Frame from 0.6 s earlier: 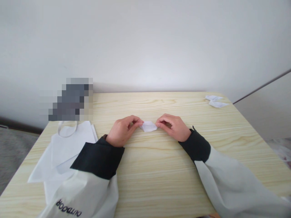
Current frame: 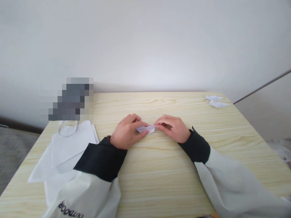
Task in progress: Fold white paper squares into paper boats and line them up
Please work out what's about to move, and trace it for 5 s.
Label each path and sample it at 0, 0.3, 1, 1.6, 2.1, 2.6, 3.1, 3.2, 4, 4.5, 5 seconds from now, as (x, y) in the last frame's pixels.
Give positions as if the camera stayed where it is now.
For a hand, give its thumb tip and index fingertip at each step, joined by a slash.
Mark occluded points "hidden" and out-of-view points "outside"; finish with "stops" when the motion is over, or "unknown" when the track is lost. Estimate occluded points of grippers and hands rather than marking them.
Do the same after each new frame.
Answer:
white paper boat: (147, 129) (146, 129) (147, 124) (150, 121) (186, 113) (221, 112) (221, 110) (220, 109) (221, 110) (224, 112) (224, 112)
left hand: (147, 131)/(149, 126) (148, 131)/(150, 126) (147, 128)/(146, 122) (144, 128)/(143, 118) (146, 128)/(147, 118) (146, 127)/(147, 118) unknown
right hand: (156, 127)/(155, 127) (155, 126)/(154, 127) (158, 122)/(157, 123) (160, 119)/(159, 120) (198, 111)/(196, 111) (234, 112)/(231, 112) (235, 110)/(231, 110) (232, 110)/(230, 110) (227, 110)/(229, 107) (162, 121)/(158, 120) (152, 119)/(149, 119)

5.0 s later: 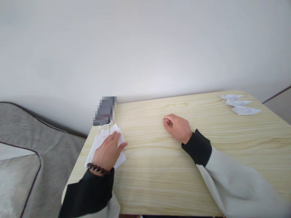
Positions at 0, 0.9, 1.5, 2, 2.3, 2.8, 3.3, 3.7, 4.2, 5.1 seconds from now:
white paper square: (110, 142) (119, 128) (141, 118) (158, 111) (163, 113) (165, 118) (166, 128) (165, 126) (164, 127) (162, 128)
left hand: (124, 141)/(121, 136) (118, 128)/(119, 125) (139, 126)/(144, 125) (151, 121)/(157, 122) (153, 123)/(158, 126) (161, 122)/(158, 121) (150, 112)/(159, 119) (161, 124)/(159, 121) (162, 124)/(161, 123) (161, 122)/(161, 123)
right hand: (166, 121)/(164, 121) (166, 123)/(163, 122) (168, 121)/(166, 118) (173, 113)/(171, 108) (171, 116)/(170, 113) (170, 120)/(168, 117) (174, 123)/(166, 124) (176, 116)/(166, 117) (168, 123)/(167, 123) (169, 124)/(167, 123)

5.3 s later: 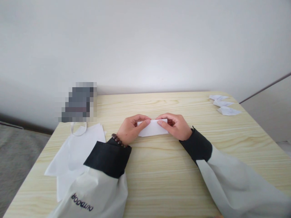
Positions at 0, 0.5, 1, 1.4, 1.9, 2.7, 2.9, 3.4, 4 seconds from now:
white paper square: (153, 128) (153, 128) (153, 128) (152, 128) (153, 129) (153, 128) (153, 128) (153, 129) (154, 134)
left hand: (151, 121)/(151, 122) (151, 121)/(150, 122) (151, 121)/(150, 122) (151, 122)/(150, 122) (151, 122)/(150, 123) (152, 123)/(151, 123) (152, 124)/(151, 122) (153, 121)/(151, 123) (155, 125)/(153, 128)

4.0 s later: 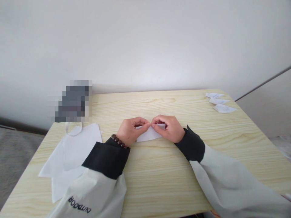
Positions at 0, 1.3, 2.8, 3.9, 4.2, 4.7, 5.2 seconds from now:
white paper square: (150, 133) (152, 129) (149, 127) stops
left hand: (151, 125)/(149, 127) (147, 124)/(147, 126) (145, 123)/(148, 122) (146, 125)/(147, 120) stops
right hand: (153, 125)/(152, 126) (157, 122)/(155, 125) (157, 124)/(153, 122) (157, 128)/(151, 127) (158, 127)/(153, 128) (157, 128)/(152, 129) (160, 129)/(155, 130)

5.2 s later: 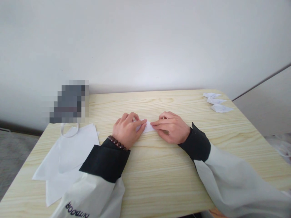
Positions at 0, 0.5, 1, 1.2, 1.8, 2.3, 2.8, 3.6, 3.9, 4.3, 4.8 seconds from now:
white paper square: (147, 127) (146, 130) (146, 134) (146, 138) (151, 133) (147, 135) (146, 135) (152, 137) (153, 130) (149, 119) (150, 118)
left hand: (146, 123)/(146, 122) (148, 126)/(146, 123) (150, 125)/(150, 127) (149, 128)/(151, 130) (146, 126)/(148, 127) (148, 125)/(147, 128) (149, 125)/(147, 128) (147, 129)/(150, 130) (146, 126)/(148, 126) (143, 123)/(145, 122) (147, 127)/(149, 121)
right hand: (158, 129)/(153, 131) (154, 124)/(151, 122) (151, 127)/(151, 128) (152, 128)/(154, 132) (161, 125)/(162, 130) (160, 128)/(161, 133) (158, 126)/(160, 130) (160, 122)/(162, 126) (161, 118)/(158, 113) (156, 131)/(152, 124) (156, 125)/(154, 124)

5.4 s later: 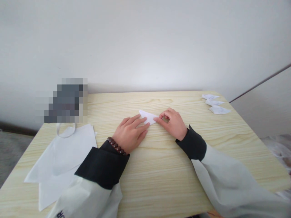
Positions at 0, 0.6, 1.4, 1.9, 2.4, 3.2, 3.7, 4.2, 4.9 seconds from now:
white paper square: (149, 118) (149, 119) (149, 119) (149, 119) (149, 119) (149, 119) (149, 123) stops
left hand: (147, 131)/(150, 126) (147, 132)/(154, 126) (147, 131)/(153, 126) (147, 130)/(153, 127) (146, 131)/(152, 126) (147, 131)/(153, 127) (146, 126)/(145, 117) (147, 127)/(146, 118) (145, 126)/(144, 118)
right hand: (155, 118)/(160, 120) (154, 119)/(160, 121) (154, 118)/(160, 121) (156, 122)/(160, 115) (160, 119)/(161, 113) (159, 120)/(159, 113) (154, 124)/(152, 119) stops

